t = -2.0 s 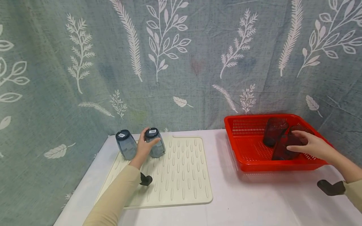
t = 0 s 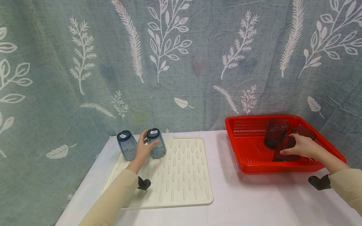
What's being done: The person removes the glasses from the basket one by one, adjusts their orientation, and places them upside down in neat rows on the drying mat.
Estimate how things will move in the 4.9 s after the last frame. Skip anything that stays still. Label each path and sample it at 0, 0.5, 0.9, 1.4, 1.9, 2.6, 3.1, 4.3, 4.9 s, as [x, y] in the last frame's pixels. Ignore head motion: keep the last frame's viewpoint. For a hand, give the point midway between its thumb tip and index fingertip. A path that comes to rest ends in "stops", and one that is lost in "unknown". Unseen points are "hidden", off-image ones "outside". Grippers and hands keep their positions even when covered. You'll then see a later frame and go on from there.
translucent blue-gray drinking glass: [287, 149] [285, 147] [284, 144] [279, 138] [268, 134] [251, 134] [239, 137] [216, 146] [211, 146]
left hand: [146, 134] [144, 136] [144, 142] [151, 146] [159, 146] [171, 143] [176, 146] [190, 150] [192, 149]
right hand: [277, 145] [277, 140] [279, 135] [276, 128] [265, 124] [251, 125] [240, 128] [221, 137] [216, 138]

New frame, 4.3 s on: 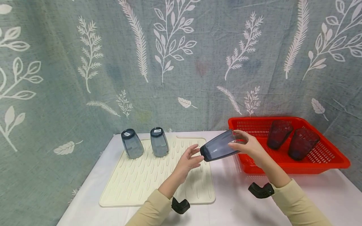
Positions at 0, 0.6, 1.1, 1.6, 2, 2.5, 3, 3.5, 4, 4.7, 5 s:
translucent blue-gray drinking glass: [219, 146] [214, 145] [211, 144] [207, 145] [205, 146] [203, 146] [202, 145] [200, 143] [196, 141] [191, 142] [190, 141]
left hand: [193, 149] [195, 149] [192, 147] [187, 144] [184, 139] [184, 137] [186, 134] [187, 131] [187, 128] stops
right hand: [224, 137] [219, 137] [216, 137] [213, 142] [210, 147] [208, 150] [207, 154] [208, 154] [212, 150] [226, 141] [232, 137]

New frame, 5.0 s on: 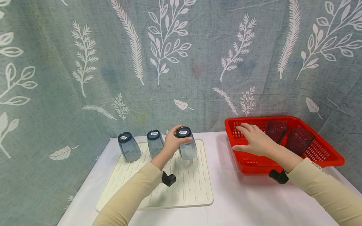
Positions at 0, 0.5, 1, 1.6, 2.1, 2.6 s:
right hand: [229, 138] [239, 130] [250, 124] [267, 119] [275, 119] [281, 120]

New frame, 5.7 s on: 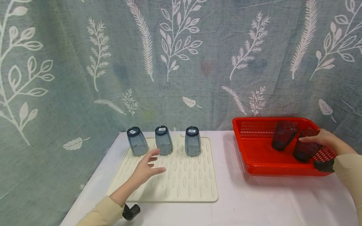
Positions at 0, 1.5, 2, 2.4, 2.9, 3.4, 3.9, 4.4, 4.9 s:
translucent blue-gray drinking glass: hidden hidden hidden [302, 145] [298, 142] [290, 139] [283, 137] [276, 136] [270, 135]
left hand: [157, 158] [163, 158] [165, 155] [167, 155] [166, 155] [169, 154] [174, 153] [177, 153] [180, 151]

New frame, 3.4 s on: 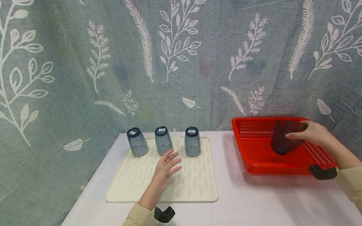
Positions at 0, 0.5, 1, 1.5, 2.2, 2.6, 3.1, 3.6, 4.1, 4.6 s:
translucent blue-gray drinking glass: [289, 138] [282, 136] [275, 135] [269, 134] [260, 134] [251, 135] [242, 138] [234, 143] [226, 149] [222, 148]
left hand: [169, 154] [173, 153] [176, 153] [180, 152] [186, 151] [188, 150] [191, 150] [196, 150] [200, 153] [200, 153]
right hand: [287, 128] [279, 128] [273, 126] [269, 124] [262, 125] [254, 126] [245, 129] [238, 134] [231, 139] [227, 139]

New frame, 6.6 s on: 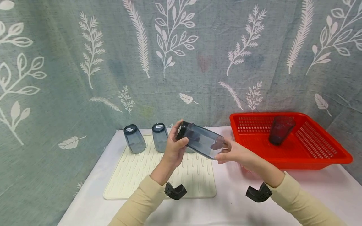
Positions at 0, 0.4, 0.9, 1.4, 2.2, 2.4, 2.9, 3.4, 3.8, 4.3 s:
translucent blue-gray drinking glass: [201, 139] [199, 139] [191, 139] [177, 142] [150, 153] [145, 154] [134, 159] [127, 163] [123, 167] [120, 169]
left hand: [179, 129] [179, 127] [175, 127] [164, 131] [140, 140] [137, 142] [126, 146] [119, 152] [114, 156] [113, 158]
right hand: [205, 149] [206, 147] [215, 141] [224, 137] [244, 124] [249, 120] [261, 112] [269, 107] [275, 105] [281, 105]

